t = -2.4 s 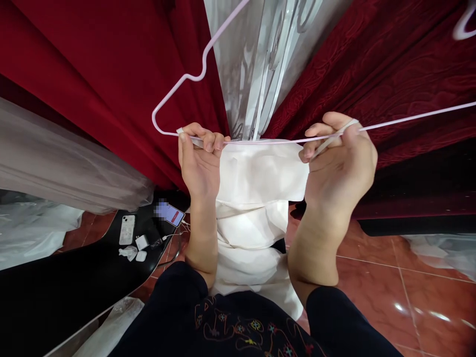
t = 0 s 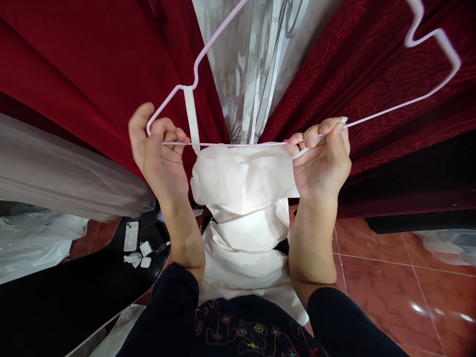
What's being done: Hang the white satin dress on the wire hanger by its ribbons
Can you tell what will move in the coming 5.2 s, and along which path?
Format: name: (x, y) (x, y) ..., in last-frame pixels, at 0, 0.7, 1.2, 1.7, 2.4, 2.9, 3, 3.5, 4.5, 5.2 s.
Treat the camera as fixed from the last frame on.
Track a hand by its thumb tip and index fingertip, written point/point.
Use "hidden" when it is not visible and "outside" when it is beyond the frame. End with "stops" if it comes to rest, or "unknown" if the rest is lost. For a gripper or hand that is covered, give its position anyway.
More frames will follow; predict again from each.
left hand: (157, 126)/(153, 112) (148, 136)/(162, 143) (152, 134)/(164, 143) (154, 134)/(171, 148) (166, 141)/(181, 142) (153, 133)/(179, 124) (114, 124)/(141, 105) (167, 142)/(194, 143) (161, 140)/(188, 155) (155, 139)/(185, 158)
right hand: (347, 119)/(321, 134) (378, 141)/(375, 112) unknown

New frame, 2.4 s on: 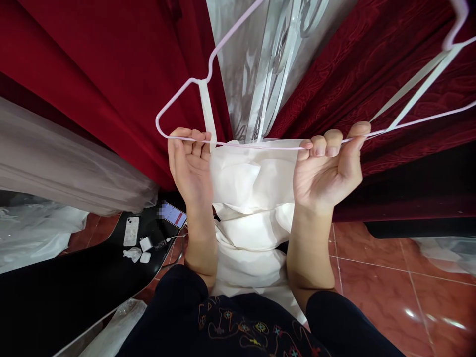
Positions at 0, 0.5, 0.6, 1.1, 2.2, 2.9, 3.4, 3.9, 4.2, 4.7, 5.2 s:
left hand: (177, 135)/(192, 138) (169, 126)/(195, 117) (131, 115)/(158, 96) (178, 137)/(206, 138) (174, 134)/(199, 151) (167, 133)/(195, 153) (179, 139)/(204, 155) (181, 136)/(204, 150) (178, 134)/(201, 151) (189, 145)/(200, 136) (160, 138)/(150, 123)
right hand: (367, 133)/(352, 135) (371, 130)/(354, 133) (371, 130)/(353, 134) (359, 131)/(351, 131) (352, 138)/(343, 147) unknown

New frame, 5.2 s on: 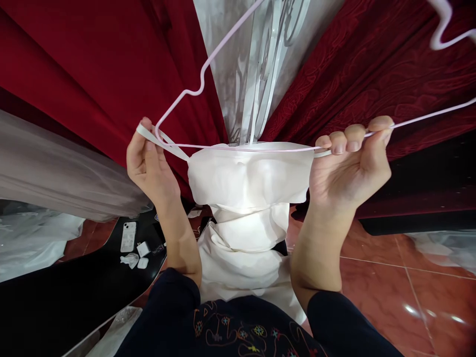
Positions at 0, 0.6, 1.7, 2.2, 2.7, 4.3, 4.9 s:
left hand: (154, 144)/(144, 129) (202, 111)/(213, 82) (169, 129)/(187, 146) (169, 128)/(186, 149) (176, 131)/(192, 149) (160, 134)/(185, 132) (150, 145)/(191, 153)
right hand: (389, 130)/(379, 133) (383, 128)/(368, 134) (430, 131)/(434, 95) unknown

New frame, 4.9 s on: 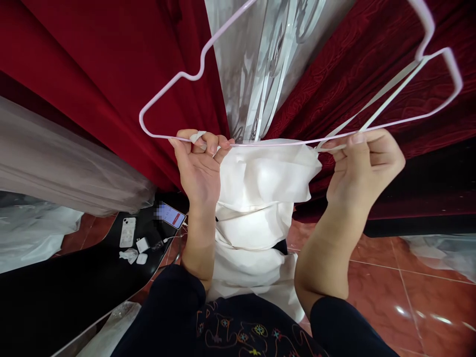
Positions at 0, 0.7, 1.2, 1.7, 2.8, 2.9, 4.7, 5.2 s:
left hand: (156, 138)/(198, 147) (147, 135)/(193, 145) (158, 136)/(200, 146) (173, 141)/(203, 137) (173, 113)/(155, 89) (155, 129)/(166, 117) (162, 123)/(186, 147) (177, 131)/(188, 135)

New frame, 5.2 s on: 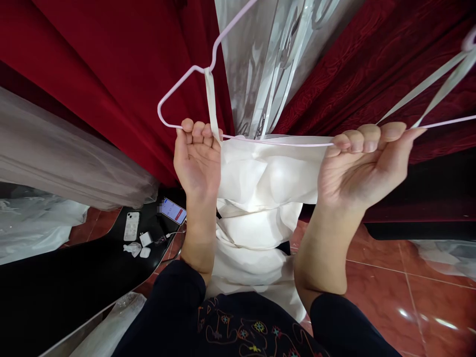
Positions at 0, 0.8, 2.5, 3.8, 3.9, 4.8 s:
pink wire hanger: (284, 145) (282, 141) (273, 140) (282, 141) (283, 140) (277, 142)
white satin dress with ribbons: (257, 214) (252, 211) (248, 215) (251, 212) (250, 212) (247, 214)
left hand: (180, 126)/(191, 131) (111, 99)/(122, 79) (165, 118)/(194, 143) (180, 116)/(160, 79) (202, 108)/(191, 73) (139, 121)/(166, 119)
right hand: (441, 124)/(392, 142) (415, 122)/(375, 135) unknown

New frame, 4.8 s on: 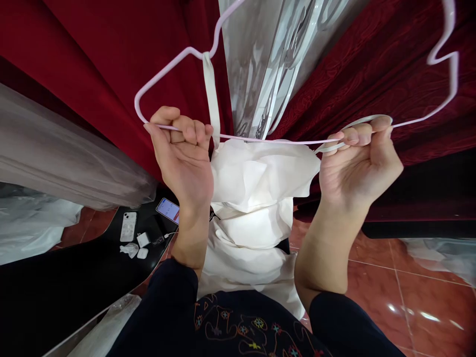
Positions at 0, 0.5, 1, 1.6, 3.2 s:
pink wire hanger: (284, 142) (289, 140) (292, 142) (287, 138) (293, 136)
left hand: (144, 118)/(173, 116) (143, 115)/(172, 112) (140, 115)/(172, 108) (142, 118)/(181, 123) (164, 104)/(201, 121)
right hand: (387, 127)/(383, 126) (431, 142)/outside unknown

